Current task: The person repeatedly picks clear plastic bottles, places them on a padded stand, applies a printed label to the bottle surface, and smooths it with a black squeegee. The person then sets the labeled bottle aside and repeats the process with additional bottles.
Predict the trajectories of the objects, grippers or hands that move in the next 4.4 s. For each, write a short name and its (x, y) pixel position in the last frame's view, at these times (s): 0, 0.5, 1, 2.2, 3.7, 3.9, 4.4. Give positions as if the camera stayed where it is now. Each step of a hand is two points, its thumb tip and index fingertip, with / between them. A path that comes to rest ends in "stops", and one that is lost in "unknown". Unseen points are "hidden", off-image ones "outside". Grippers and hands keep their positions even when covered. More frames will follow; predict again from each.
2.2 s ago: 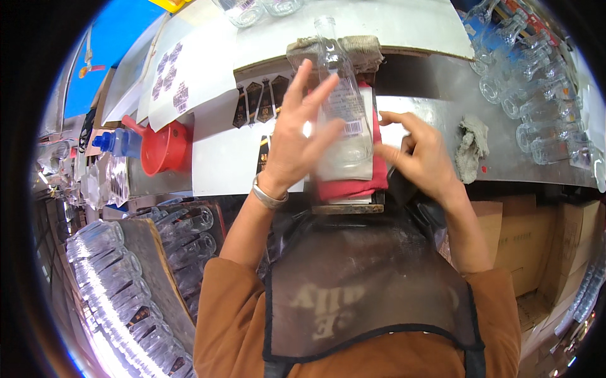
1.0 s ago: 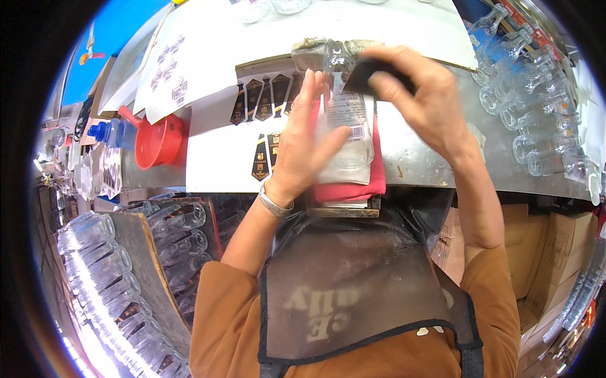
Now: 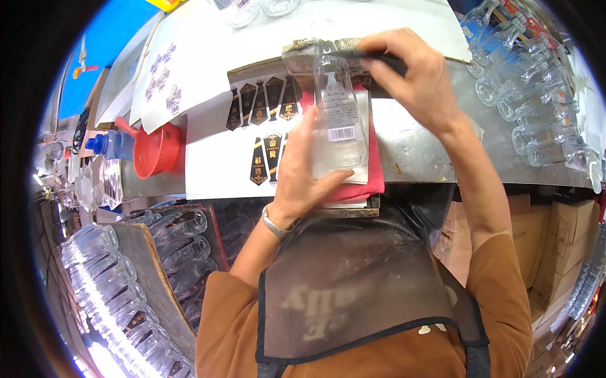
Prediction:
clear bottle: (336, 112) (338, 115) (343, 115) outside stops
clear bottle: hidden hidden hidden (401, 58) (337, 103) stops
black squeegee: (374, 59) (351, 87) (305, 55) hidden (398, 165) (382, 182) (383, 177)
clear barcode label: (339, 119) (343, 120) (347, 117) outside stops
left hand: (345, 171)/(307, 104) (350, 170)/(305, 106) (361, 168)/(291, 108) (339, 150)/(310, 85) (328, 119)/(311, 87) (333, 135)/(311, 99) (340, 141)/(313, 101)
right hand: (369, 75)/(359, 57) (353, 90)/(347, 66) (314, 53)/(323, 47) (410, 13)/(409, 9) (374, 108)/(373, 77) (358, 143)/(360, 111) (368, 135)/(365, 115)

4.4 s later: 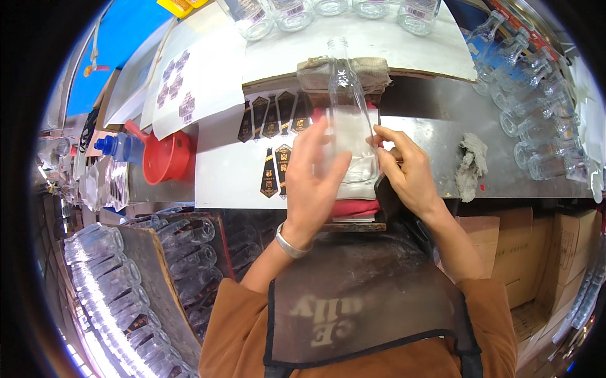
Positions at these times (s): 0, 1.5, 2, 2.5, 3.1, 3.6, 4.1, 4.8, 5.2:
black squeegee: (390, 194) (392, 215) (391, 213) (392, 186) (414, 141) (363, 57) (380, 86) (398, 195) (395, 197)
black and gold tie-shaped label: (245, 124) (254, 154) (355, 128) (354, 139) (356, 135) stops
left hand: (351, 158)/(325, 119) (247, 156)/(257, 149) (354, 167)/(354, 157) (349, 136)/(346, 96) (350, 135)/(346, 95) (352, 134)/(312, 74) (351, 136)/(299, 77) (346, 160)/(324, 120) (344, 157)/(329, 121)
right hand: (377, 152)/(374, 133) (366, 191)/(378, 135) (367, 192)/(373, 136) (362, 143)/(364, 119) (402, 104)/(390, 105) (367, 57)/(357, 40) (376, 86)/(360, 71) (365, 156)/(370, 137) (364, 155)/(369, 134)

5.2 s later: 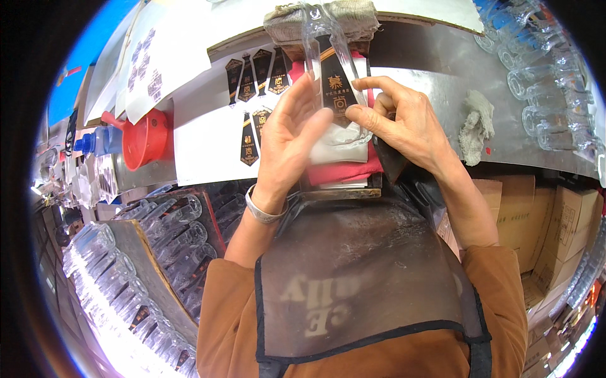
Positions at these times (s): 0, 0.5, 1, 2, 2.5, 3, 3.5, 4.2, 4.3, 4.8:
clear bottle: (334, 80) (336, 79) (337, 83) (335, 78) (337, 82) (336, 78) (330, 107) (333, 77) (332, 77) (347, 78)
black squeegee: (390, 159) (387, 65) (387, 53) (387, 27) (378, 92) (380, 80) (323, 98) (358, 160) (343, 71) hidden
black and gold tie-shaped label: (335, 87) (339, 87) (342, 99) (341, 95) (341, 96) (340, 93) (344, 118) (336, 95) (338, 99) (340, 87)
left hand: (328, 114)/(310, 75) (332, 113)/(307, 75) (295, 94)/(301, 74) (326, 33)/(304, 48) (311, 37)/(320, 51) (290, 43)/(311, 46) (330, 139)/(280, 75) (346, 153)/(285, 77) (348, 153)/(288, 76) (367, 151)/(312, 71)
right hand: (352, 111)/(358, 87) (386, 55)/(374, 39) (351, 85)/(330, 74) (402, 4)/outside (329, 37)/(342, 49) (354, 30)/(352, 38) (331, 67)/(303, 55) (366, 133)/(351, 121) (365, 86)/(354, 69) (390, 84)/(366, 102)

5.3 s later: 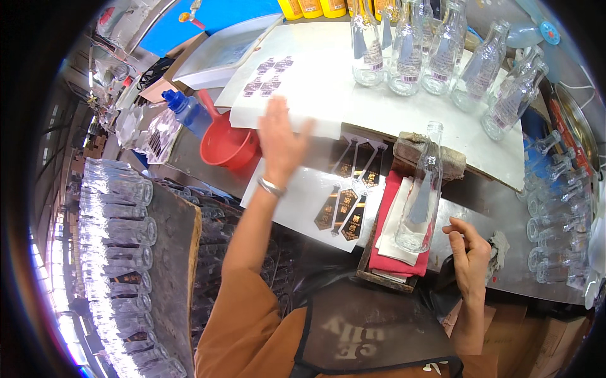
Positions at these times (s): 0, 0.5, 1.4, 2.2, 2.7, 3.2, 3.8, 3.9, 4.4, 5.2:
clear bottle: (422, 194) (422, 194) (422, 194) (423, 190) (417, 192) (415, 197) (416, 195) (416, 194) (406, 223) (413, 194)
black squeegee: hidden hidden (448, 271) (439, 263) (433, 258) (430, 256) (454, 222) (444, 215) (410, 206) (420, 184)
clear barcode label: (271, 86) (270, 86) (278, 103) (426, 216) (419, 207) (418, 206) (417, 206) (416, 204) (413, 205) (409, 206)
clear barcode label: (305, 103) (319, 95) stops
left hand: (322, 127)/(291, 101) (326, 91)/(299, 76) (288, 132)/(279, 106) (415, 251)/(436, 206) (411, 215)/(429, 185) (411, 218)/(426, 186) (411, 219)/(424, 184) (411, 219)/(423, 182) (410, 247)/(393, 175) (400, 249)/(385, 178)
right hand: (450, 233)/(453, 220) (452, 226)/(454, 217) (455, 230)/(456, 220) (411, 249)/(435, 214) (435, 214)/(434, 198) (426, 217)/(427, 201) (467, 203)/(455, 200) (454, 206)/(453, 192) (423, 187)/(421, 175) (454, 210)/(456, 196)

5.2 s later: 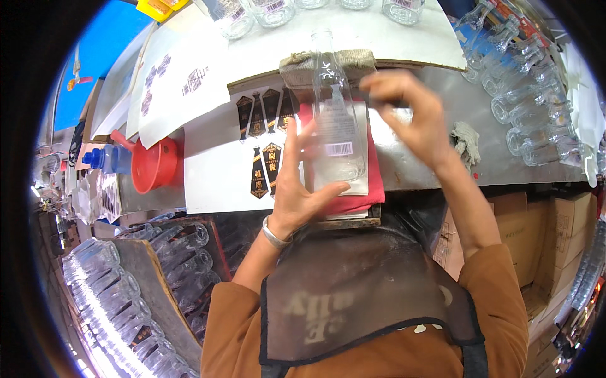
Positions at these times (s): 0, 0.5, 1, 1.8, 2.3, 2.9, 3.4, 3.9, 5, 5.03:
clear bottle: (335, 118) (342, 127) (332, 106) (483, 11) (440, 6) stops
clear bottle: hidden hidden hidden hidden hidden (391, 130) (338, 118) (331, 116) (340, 119) (340, 119)
black squeegee: (319, 105) (320, 89) (399, 44) (504, 14) (505, 32) (439, 89) (390, 200) (382, 213) (405, 199) (407, 199)
black and gold tie-shaped label: (244, 112) (244, 112) (244, 112) (244, 112) (244, 112) (244, 112) (244, 112) (244, 112) (232, 134) (228, 139)
clear barcode label: (337, 132) (350, 127) (388, 90) (466, 23) outside hidden hidden hidden hidden hidden
left hand: (344, 182)/(287, 117) (363, 179)/(290, 119) (309, 95)/(314, 88) (353, 151)/(327, 90) (349, 146)/(332, 92) (388, 170)/(360, 85) (336, 139)/(307, 104) (325, 133)/(309, 105) (234, 166)/(222, 146) (228, 170)/(215, 152)
right hand: (382, 115)/(375, 98) (334, 92)/(330, 79) (368, 149)/(361, 140) unknown

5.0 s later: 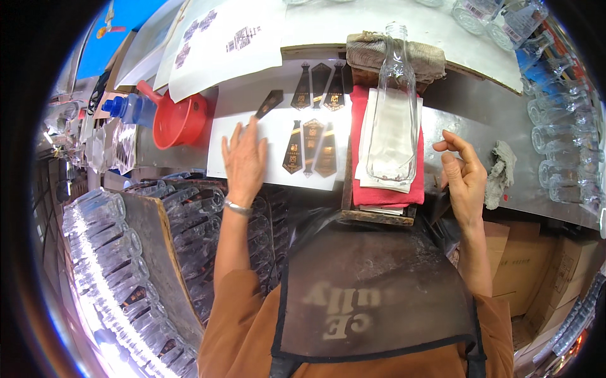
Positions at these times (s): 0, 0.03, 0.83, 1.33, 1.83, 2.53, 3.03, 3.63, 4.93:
black squeegee: (440, 206) (442, 206) (436, 218) hidden hidden (445, 195) (430, 147) (428, 144) (424, 205)
black and gold tie-shaped label: (270, 103) (265, 108) (243, 159) (256, 190) (253, 180) (407, 121) (401, 132) (397, 130) (390, 122)
left hand: (266, 137)/(257, 114) (258, 140)/(248, 118) (256, 186)/(255, 172) (236, 116)/(248, 102) (254, 189)/(247, 171) (388, 135)/(407, 122) (388, 135)/(395, 96) (387, 124)/(383, 77) (381, 145)/(366, 99)
right hand: (442, 152)/(442, 135) (445, 152)/(445, 136) (420, 175)/(430, 135) (403, 184)/(416, 131) (407, 185)/(419, 134) (431, 152)/(435, 118) (409, 77)/(400, 93) (402, 76)/(399, 83) (399, 149)/(406, 118)

